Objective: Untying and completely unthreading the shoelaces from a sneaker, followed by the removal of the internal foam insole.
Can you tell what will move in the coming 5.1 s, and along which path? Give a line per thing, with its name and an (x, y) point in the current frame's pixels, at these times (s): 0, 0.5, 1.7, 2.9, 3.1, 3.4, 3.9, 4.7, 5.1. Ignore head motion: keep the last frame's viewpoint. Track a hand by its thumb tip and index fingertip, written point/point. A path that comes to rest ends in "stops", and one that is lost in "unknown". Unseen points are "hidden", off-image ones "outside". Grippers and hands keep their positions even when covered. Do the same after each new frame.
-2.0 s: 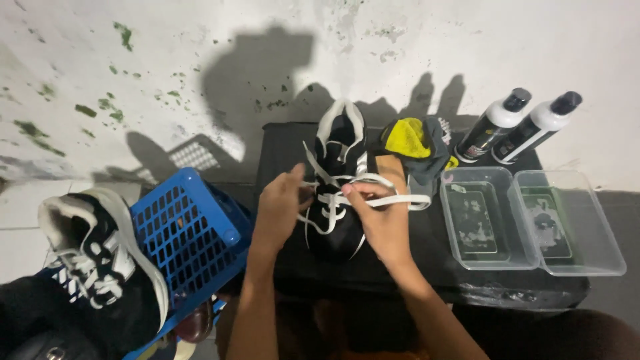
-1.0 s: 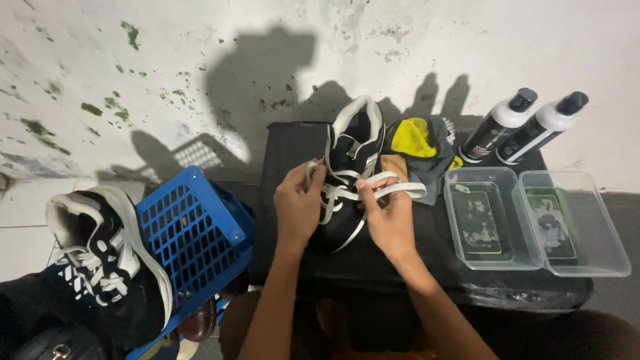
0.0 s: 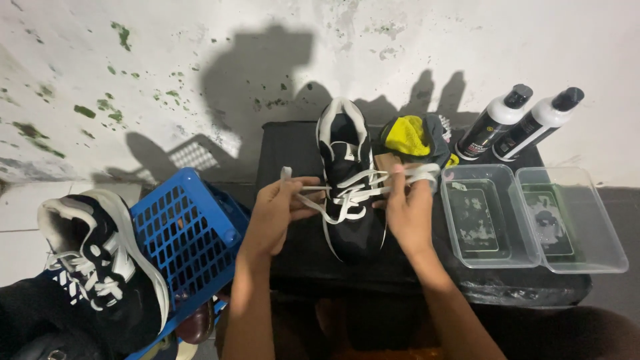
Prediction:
white shoelace: (357, 190) (364, 188) (367, 193) (378, 178) (380, 180) (381, 180) (375, 180) stops
left hand: (306, 181)/(322, 183) (338, 185)/(325, 191) (282, 166)/(310, 206) (334, 189)/(327, 200) (327, 193)/(324, 206) (328, 197)/(327, 207) (328, 199)/(333, 205) (328, 196)/(330, 207) (328, 202)/(325, 213)
right hand: (401, 165)/(393, 178) (367, 176)/(370, 187) (361, 202)/(363, 201) (380, 188)/(387, 193) (354, 197)/(357, 204) (370, 196)/(376, 180) (355, 196)/(361, 206) (348, 199)/(355, 209) (344, 200)/(359, 203)

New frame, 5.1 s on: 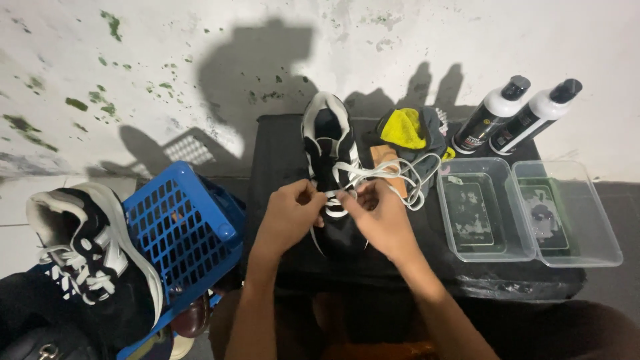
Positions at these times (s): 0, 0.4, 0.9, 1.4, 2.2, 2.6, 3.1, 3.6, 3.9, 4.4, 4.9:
white shoelace: (372, 179) (372, 177) (372, 178) (366, 177) (363, 182) (359, 182) (354, 184) (359, 178) (357, 182) (348, 186) (349, 187)
left hand: (325, 198)/(322, 210) (324, 193)/(316, 207) (325, 181)/(317, 189) (315, 178)/(318, 181) (325, 190)/(319, 206) (312, 186)/(309, 190) (295, 183)/(296, 194) (327, 183)/(313, 188) (325, 184)/(310, 190) (302, 189)/(299, 190) (313, 180)/(306, 205)
right hand: (340, 197)/(356, 200) (345, 193)/(349, 204) (357, 186)/(354, 196) (358, 181)/(360, 191) (349, 179)/(353, 188) (371, 175)/(371, 190) (381, 178)/(377, 191) (351, 180)/(353, 194) (386, 175)/(378, 187) (355, 187)/(355, 192) (376, 180)/(383, 194)

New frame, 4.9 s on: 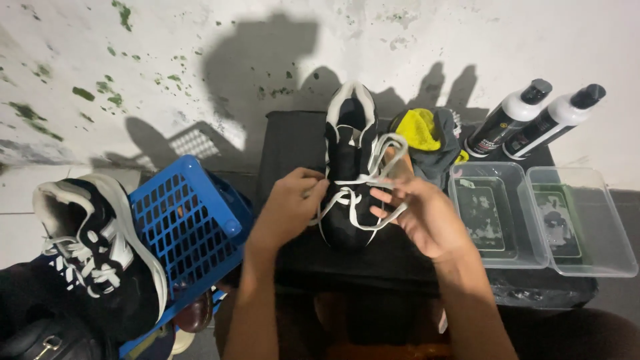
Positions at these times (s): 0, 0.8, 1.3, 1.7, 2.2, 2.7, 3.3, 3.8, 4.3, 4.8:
white shoelace: (365, 186) (364, 189) (366, 187) (362, 190) (362, 190) (352, 191) (358, 192) (370, 202) (351, 193) (391, 217)
left hand: (329, 177)/(319, 202) (314, 184)/(322, 199) (346, 182)/(321, 197) (306, 183)/(293, 194) (331, 184)/(327, 207) (312, 160)/(300, 192) (339, 177)/(316, 147) (337, 171)/(321, 156) (347, 169)/(324, 168) (351, 175)/(324, 164)
right hand: (394, 180)/(401, 194) (407, 173)/(392, 178) (374, 182)/(378, 182) (410, 180)/(404, 189) (391, 190)/(385, 192) (363, 187)/(367, 189) (357, 194)/(364, 195) (414, 205)/(418, 213) (361, 187)/(375, 151) (486, 166)/(486, 168)

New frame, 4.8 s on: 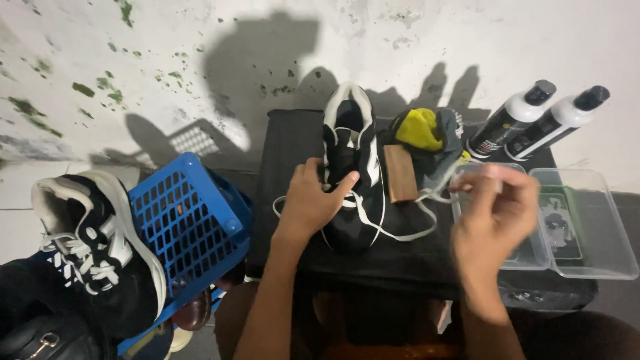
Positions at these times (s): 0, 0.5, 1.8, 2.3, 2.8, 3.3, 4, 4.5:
white shoelace: (395, 220) (354, 197) (365, 181) (371, 185) (377, 186) (378, 185) (384, 171) (376, 192)
left hand: (354, 177)/(327, 164) (338, 166)/(327, 202) (352, 216)/(358, 150) (367, 226)/(362, 153) (371, 227)/(363, 152) (387, 208)/(361, 158) (364, 172)/(369, 166) (375, 215)/(365, 159)
right hand: (492, 169)/(492, 171) (368, 195)/(376, 188) (357, 205)/(354, 199) (379, 197)/(378, 195) (395, 165)/(408, 154) (404, 159)/(396, 164) (353, 215)/(362, 196) (362, 187)/(355, 201)

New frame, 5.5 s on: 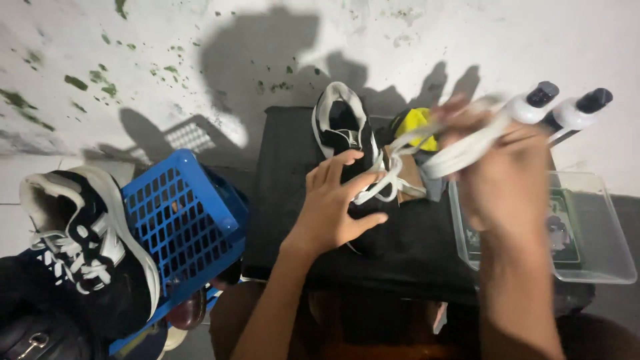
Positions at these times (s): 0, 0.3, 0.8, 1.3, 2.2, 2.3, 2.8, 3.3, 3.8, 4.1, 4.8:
white shoelace: (415, 160) (383, 173) (381, 170) (397, 162) (399, 150) (407, 137) (398, 114) (387, 151) (386, 150) (386, 150) (392, 157)
left hand: (382, 218)/(381, 176) (381, 182)/(365, 185) (372, 178)/(367, 182) (378, 181)/(368, 178) (377, 214)/(371, 167) (376, 216)/(374, 166) (380, 211)/(373, 177) (374, 193)/(371, 184) (374, 188)/(376, 179) (370, 217)/(368, 169) (355, 198)/(352, 190)
right hand: (462, 118)/(437, 124) (387, 184)/(399, 151) (374, 210)/(375, 214) (361, 200)/(375, 190) (432, 123)/(425, 162) (458, 84)/(439, 113) (471, 26)/(454, 74) (395, 190)/(397, 211) (366, 188)/(366, 196) (370, 194)/(377, 201) (372, 195)/(380, 203)

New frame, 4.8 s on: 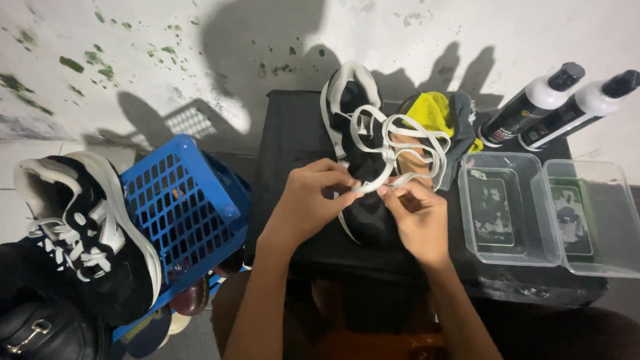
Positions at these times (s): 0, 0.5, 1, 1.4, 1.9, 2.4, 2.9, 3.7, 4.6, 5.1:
black and white sneaker: (360, 155) (360, 155) (360, 155) (360, 155) (358, 150) (356, 156) (356, 142) (356, 139) (367, 134) (365, 134)
white shoelace: (400, 150) (399, 152) (412, 152) (438, 162) (408, 181) (411, 223) stops
left hand: (358, 193)/(356, 184) (361, 182)/(351, 182) (439, 224)/(414, 219) (388, 163)/(377, 138) (387, 181)/(334, 113) (368, 201)/(338, 107) (356, 175)/(311, 102) (321, 164)/(347, 171) (356, 131)/(349, 120) (368, 125)/(362, 116)
right hand: (376, 189)/(384, 198) (398, 190)/(396, 181) (415, 172)/(401, 189) (473, 192)/(463, 199) (413, 209)/(405, 195) (361, 130)/(369, 120) (338, 153)/(346, 140) (381, 150)/(364, 92) (394, 142)/(413, 165) (389, 142)/(384, 128)

